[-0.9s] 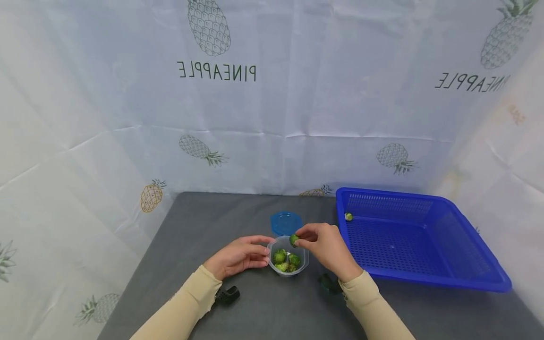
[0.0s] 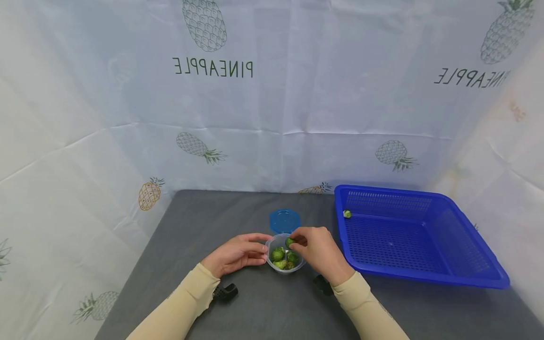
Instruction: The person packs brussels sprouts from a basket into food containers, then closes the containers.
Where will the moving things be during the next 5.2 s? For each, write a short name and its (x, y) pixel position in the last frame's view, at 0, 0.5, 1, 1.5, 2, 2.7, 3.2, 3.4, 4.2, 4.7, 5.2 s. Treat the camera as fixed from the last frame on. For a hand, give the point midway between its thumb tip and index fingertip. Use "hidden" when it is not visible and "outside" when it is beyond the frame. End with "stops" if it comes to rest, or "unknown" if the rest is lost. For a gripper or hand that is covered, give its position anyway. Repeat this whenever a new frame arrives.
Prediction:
small pale green brussels sprout: (347, 214) (347, 214) (347, 214) (347, 214) (347, 213) (347, 214) (351, 215) (356, 210) (286, 247) (286, 255) (285, 256)
left hand: (269, 246) (268, 246) (271, 247) (270, 247) (270, 248) (270, 249) (271, 248) (271, 248) (267, 246) (268, 246) (261, 233)
right hand: (289, 247) (289, 245) (332, 215) (353, 211) (352, 214) (350, 217) (354, 217) (359, 213) (288, 250) (287, 256) (296, 214)

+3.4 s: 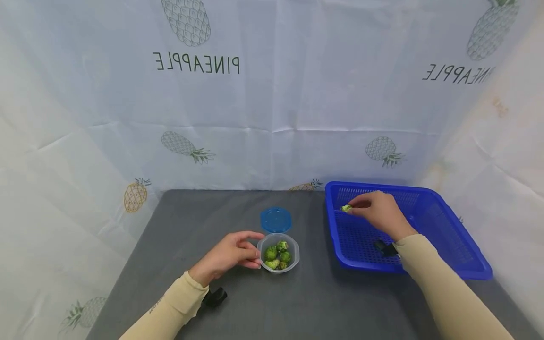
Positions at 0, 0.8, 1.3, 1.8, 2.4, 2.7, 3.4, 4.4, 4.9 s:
small pale green brussels sprout: (346, 208) (277, 247) (277, 255) (276, 256) (276, 256) (276, 256) (276, 256) hidden hidden
translucent blue container lid: (276, 220) (276, 220) (276, 220) (276, 220) (276, 220) (275, 220) (272, 211) (273, 244) (274, 248)
left hand: (261, 248) (258, 246) (258, 246) (251, 234) (257, 214) (259, 216) (256, 208) (256, 239) (259, 244)
right hand: (349, 211) (279, 250) (278, 257) (287, 213) (289, 212) (288, 216) (291, 208) (291, 243) (292, 246)

